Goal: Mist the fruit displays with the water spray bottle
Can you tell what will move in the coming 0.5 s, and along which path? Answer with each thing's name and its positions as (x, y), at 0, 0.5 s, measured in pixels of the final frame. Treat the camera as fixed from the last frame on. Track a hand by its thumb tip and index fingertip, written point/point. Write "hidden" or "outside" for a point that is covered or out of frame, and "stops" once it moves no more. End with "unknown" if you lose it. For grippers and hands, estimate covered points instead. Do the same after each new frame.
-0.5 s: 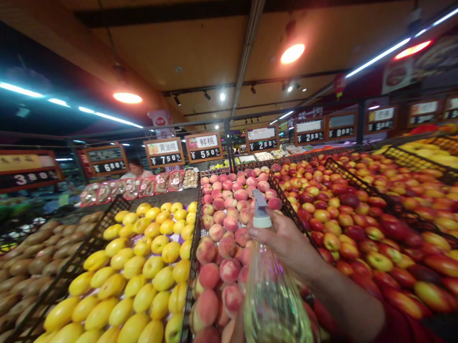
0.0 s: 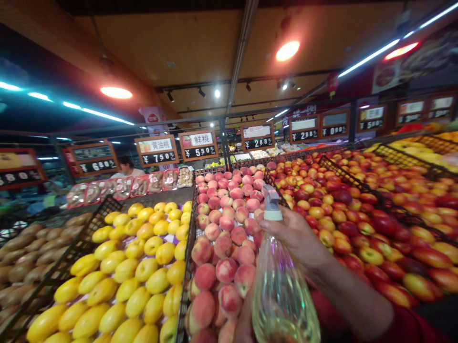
clear yellowish spray bottle with grey nozzle: (280, 274) (295, 276)
right hand: (258, 221)/(258, 215) (273, 218)/(275, 214)

